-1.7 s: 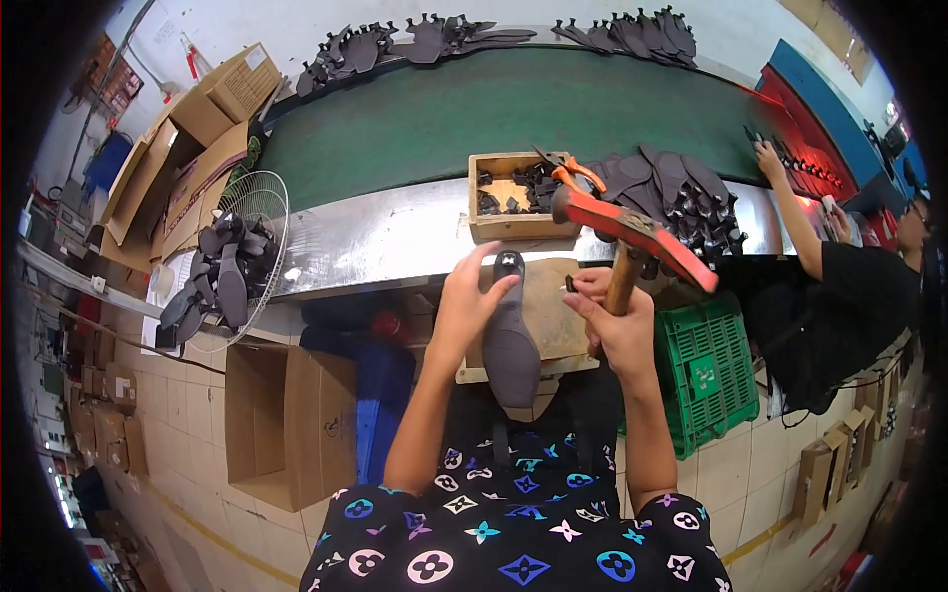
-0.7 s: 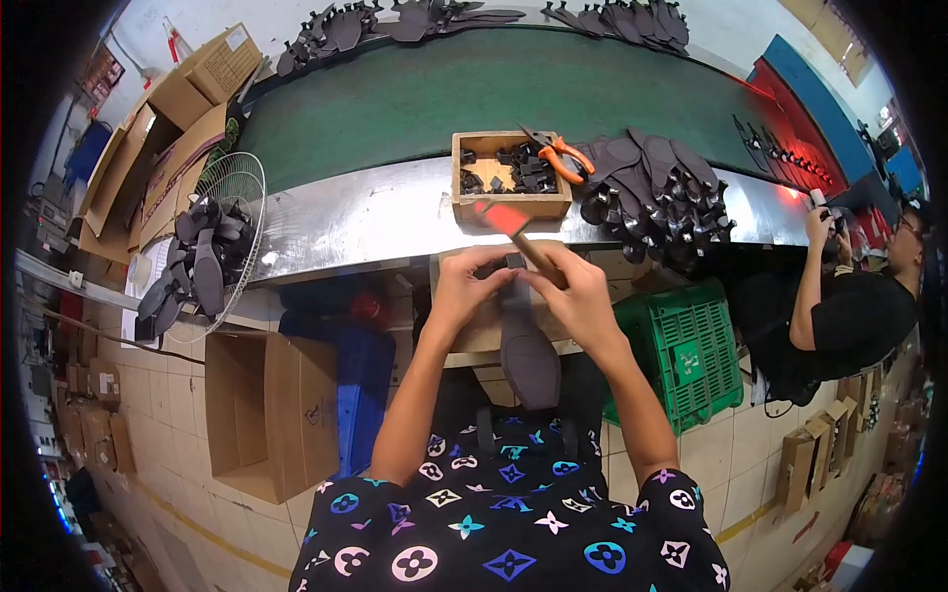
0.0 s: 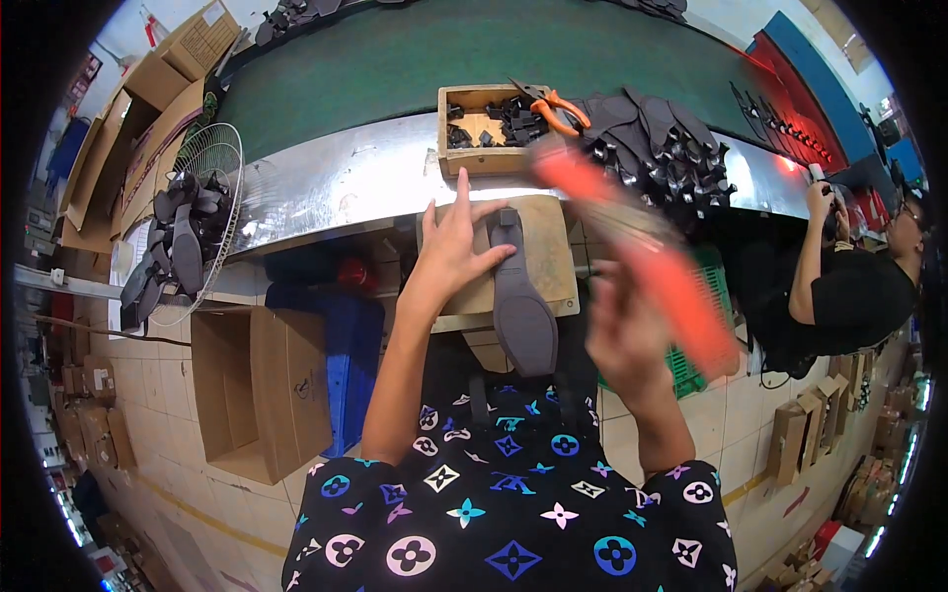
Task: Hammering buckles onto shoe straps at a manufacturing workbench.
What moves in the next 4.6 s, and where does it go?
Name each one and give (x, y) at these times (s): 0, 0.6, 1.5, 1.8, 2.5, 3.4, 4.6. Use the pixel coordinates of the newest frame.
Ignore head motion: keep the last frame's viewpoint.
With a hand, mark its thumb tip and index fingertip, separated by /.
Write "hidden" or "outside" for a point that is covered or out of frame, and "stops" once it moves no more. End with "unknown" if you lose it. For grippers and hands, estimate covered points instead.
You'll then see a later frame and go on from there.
red-headed hammer with wooden handle: (634, 269) (647, 206) (524, 270) (524, 270) (524, 270) (589, 311) (590, 179)
dark gray heeled shoe sole: (518, 296) (518, 311) (543, 455) (537, 425) hidden hidden hidden
dark gray heeled shoe sole: hidden hidden hidden hidden (662, 114) (479, 270) (490, 280)
small black heel tip: (507, 218) (514, 231) (563, 392) (542, 353) hidden hidden hidden
left hand: (509, 250)/(462, 169) (507, 247)/(508, 226) (557, 412)/(570, 437) (536, 379)/(546, 395) (209, 197)/(191, 199) (476, 240)/(439, 202) (515, 220)/(504, 204)
right hand: (596, 288)/(607, 255) (628, 253)/(633, 230) (602, 374)/(540, 401) (559, 333)/(511, 368) (665, 112)/(675, 115) (574, 327)/(589, 333) (540, 214)/(533, 199)

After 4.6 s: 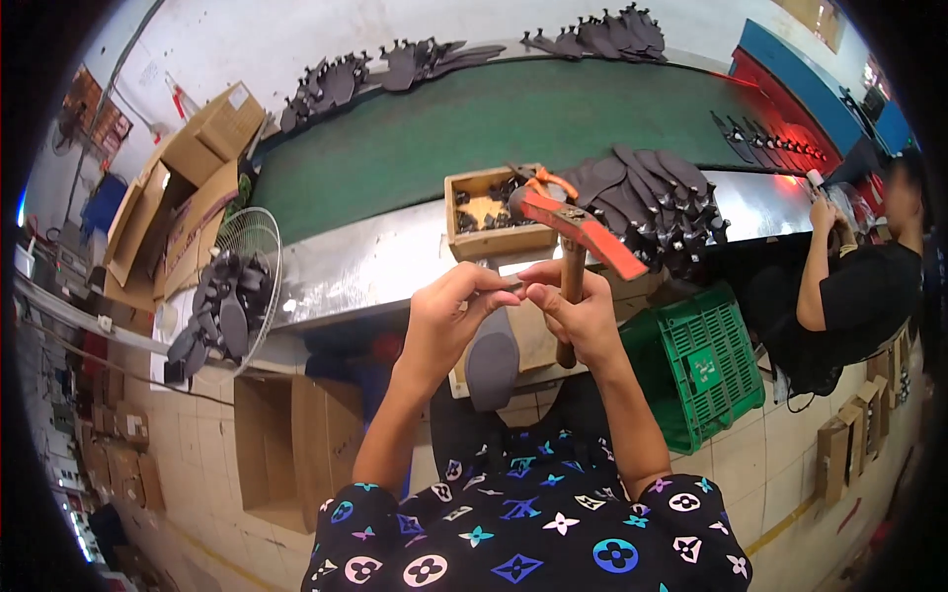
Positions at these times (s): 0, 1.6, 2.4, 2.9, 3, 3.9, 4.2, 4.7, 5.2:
red-headed hammer with wooden handle: (573, 252) (544, 276) (646, 321) (543, 294) (514, 315) (513, 337) stops
dark gray heeled shoe sole: (492, 348) (509, 370) (507, 366) (524, 431) (523, 467) (420, 312) (233, 302) (234, 316) (234, 316)
dark gray heeled shoe sole: hidden hidden hidden hidden hidden hidden hidden (685, 161) (427, 326)
small black heel tip: (514, 287) (505, 295) (499, 296) (521, 364) (523, 404) hidden hidden hidden hidden
left hand: (509, 296)/(499, 284) (497, 308)/(498, 286) (505, 323)/(475, 259) (514, 388)/(510, 375) (522, 429)/(508, 428) (343, 293)/(351, 296) (220, 306)/(211, 301) (340, 309)/(338, 296) (455, 331)/(429, 307)
right hand: (529, 289)/(526, 275) (547, 315)/(546, 296) (590, 352)/(588, 348) (558, 315)/(554, 283) (546, 331)/(531, 302) (581, 345)/(564, 335) (607, 305)/(591, 297) (709, 159)/(716, 154) (501, 326)/(516, 236)

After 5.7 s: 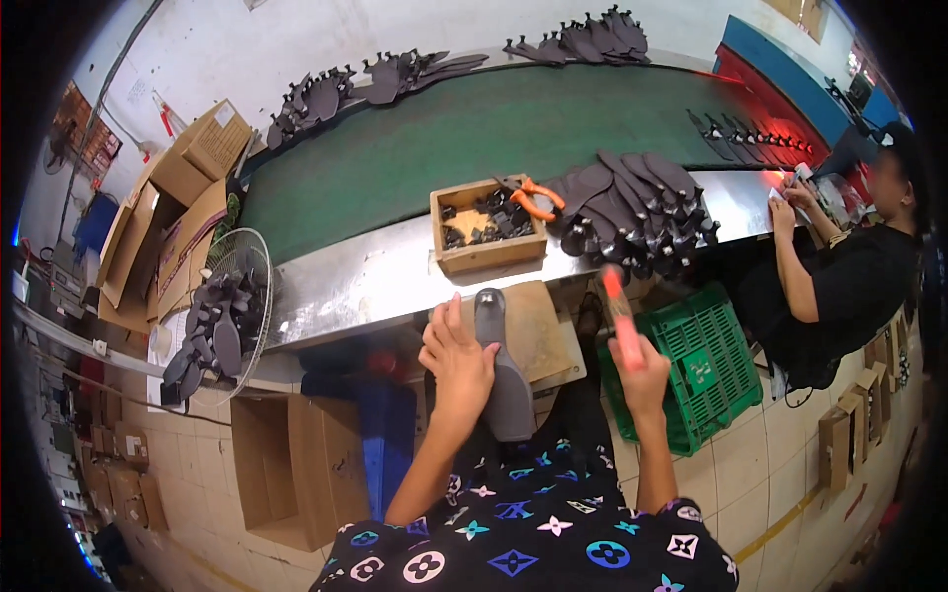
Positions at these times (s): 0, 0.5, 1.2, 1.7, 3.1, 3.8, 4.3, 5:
red-headed hammer with wooden handle: (625, 329) (650, 371) (593, 307) (504, 271) (532, 303) (512, 339) (520, 348) (520, 348)
dark gray heeled shoe sole: (502, 367) (499, 363) (499, 363) (512, 373) (526, 377) (539, 477) (551, 492) (543, 497)
small black heel tip: hidden hidden (522, 343) (492, 303) (497, 309) (535, 416) (558, 427) (557, 435)
left hand: (492, 342)/(454, 304) (477, 226)/(474, 223) (504, 363)/(518, 355) (496, 316)/(486, 302) (504, 328)/(457, 267) (533, 442)/(533, 443) (553, 447)/(569, 473) (548, 453)/(561, 479)
right hand: (617, 344)/(623, 346) (628, 379)/(629, 367) (536, 348)/(529, 335) (503, 300)/(499, 289) (549, 341)/(547, 308) (545, 356)/(532, 330) (578, 419)/(530, 432) (576, 421)/(536, 439)

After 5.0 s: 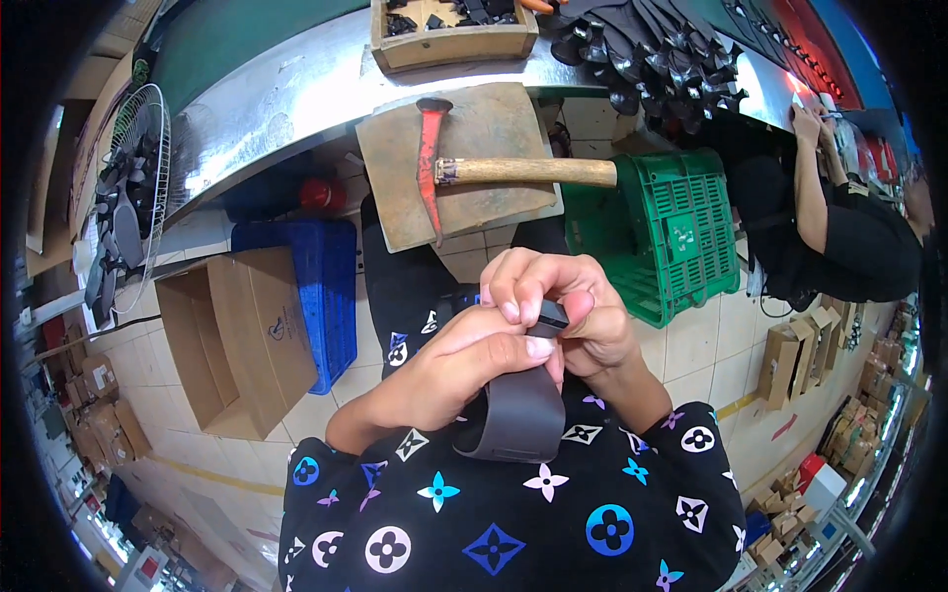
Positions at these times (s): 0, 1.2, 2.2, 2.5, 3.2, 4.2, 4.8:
dark gray heeled shoe sole: hidden hidden hidden hidden hidden (718, 15) (362, 170)
white paper note: hidden (645, 81) (410, 86) (319, 62) (340, 90) hidden hidden
left hand: (537, 344)/(550, 379) (199, 198)/(190, 190) (337, 92)/(346, 80) (278, 72)/(277, 65) (338, 111)/(314, 79) (281, 197)/(272, 177) (380, 183)/(342, 146)
right hand: (591, 305)/(518, 319) (728, 101)/(715, 110) (576, 161)/(567, 142) (663, 150)/(664, 136) (669, 36)/(694, 27) outside/(752, 4) (514, 202)/(558, 124)

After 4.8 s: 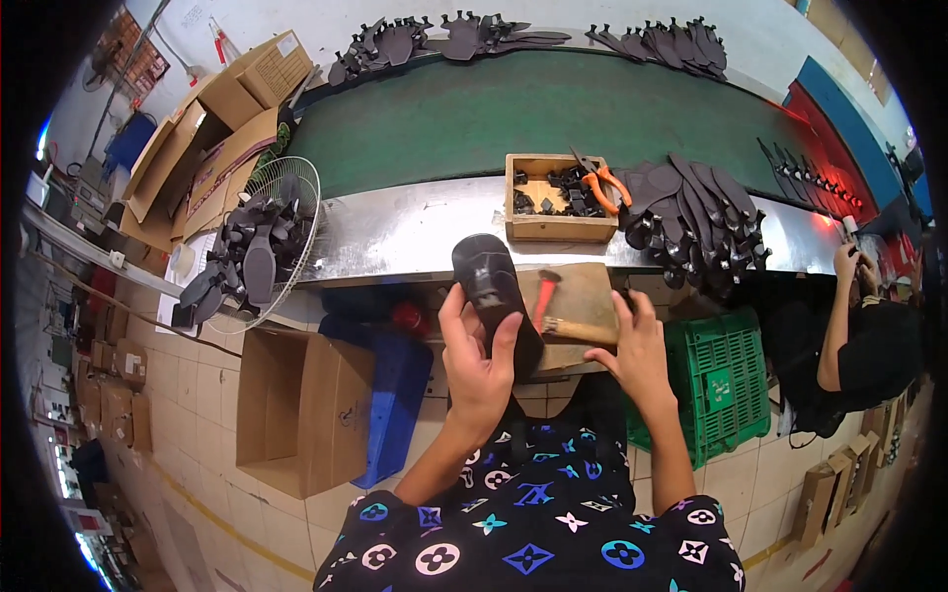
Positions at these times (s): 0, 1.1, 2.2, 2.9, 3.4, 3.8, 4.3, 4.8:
red-headed hammer with wooden handle: (570, 329) (692, 359) (669, 281) (562, 278) (626, 299) (735, 359) (683, 332) (594, 300)
dark gray heeled shoe sole: (499, 306) (560, 356) (560, 356) (558, 361) (561, 361) (561, 355) (562, 356) (579, 456)
small black heel tip: hidden (568, 187) (605, 310) (579, 295) (564, 286) (565, 282) (565, 282) (585, 396)
left hand: (514, 318)/(489, 286) (566, 192)/(562, 184) (586, 314)/(575, 267) (558, 292)/(553, 272) (558, 296)/(565, 281) (561, 312)/(545, 246) (561, 311)/(557, 261) (573, 419)/(585, 406)
right hand: (586, 348)/(624, 292) (653, 362)/(650, 354) (610, 324)/(612, 315) (574, 298)/(571, 277) (613, 340)/(619, 328) (655, 367)/(658, 351) (628, 359)/(646, 359) (621, 323)/(630, 299)

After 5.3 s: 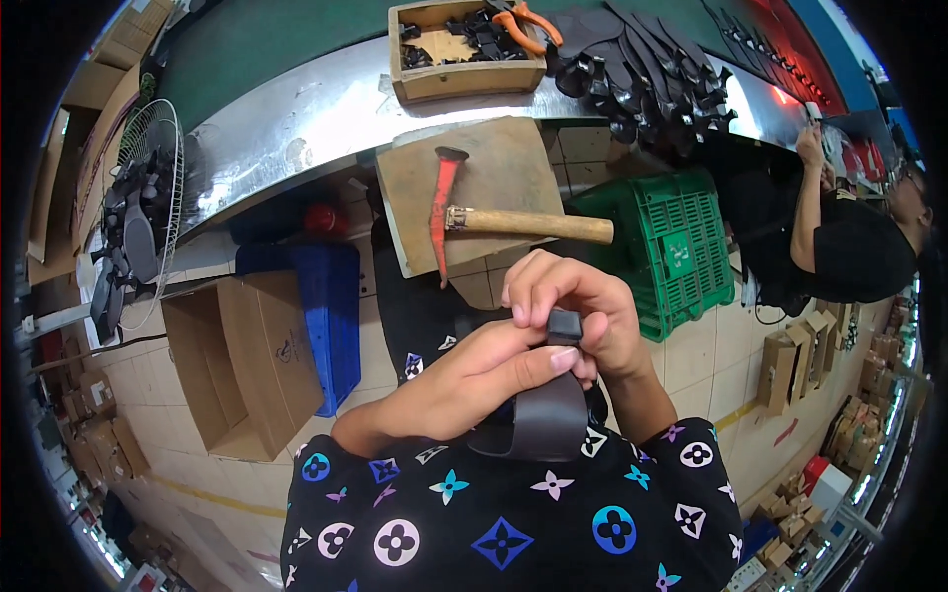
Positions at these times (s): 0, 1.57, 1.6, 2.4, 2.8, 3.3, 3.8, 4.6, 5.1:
red-headed hammer with wooden handle: (496, 222) (496, 222) (496, 222) (496, 222) (507, 219) (641, 308) (665, 258) (614, 113) (473, 108)
dark gray heeled shoe sole: hidden hidden hidden (655, 31) (363, 218) (486, 222) (486, 222) (482, 221) (487, 238)
left hand: (569, 358)/(580, 384) (138, 189)/(132, 186) (159, 178)/(154, 171) (391, 156)/(343, 115) (393, 213)/(382, 190) (465, 84)/(450, 60) (464, 33)/(459, 27) (473, 139)/(432, 101) (476, 159)/(467, 139)
right hand: (605, 318)/(528, 320) (681, 134)/(672, 129) (696, 115)/(691, 111) (675, 18)/(661, 18) (519, 251)/(555, 191) (606, 315)/(606, 321) (624, 264)/(618, 254) (544, 168)/(542, 147) (484, 146)/(484, 128)

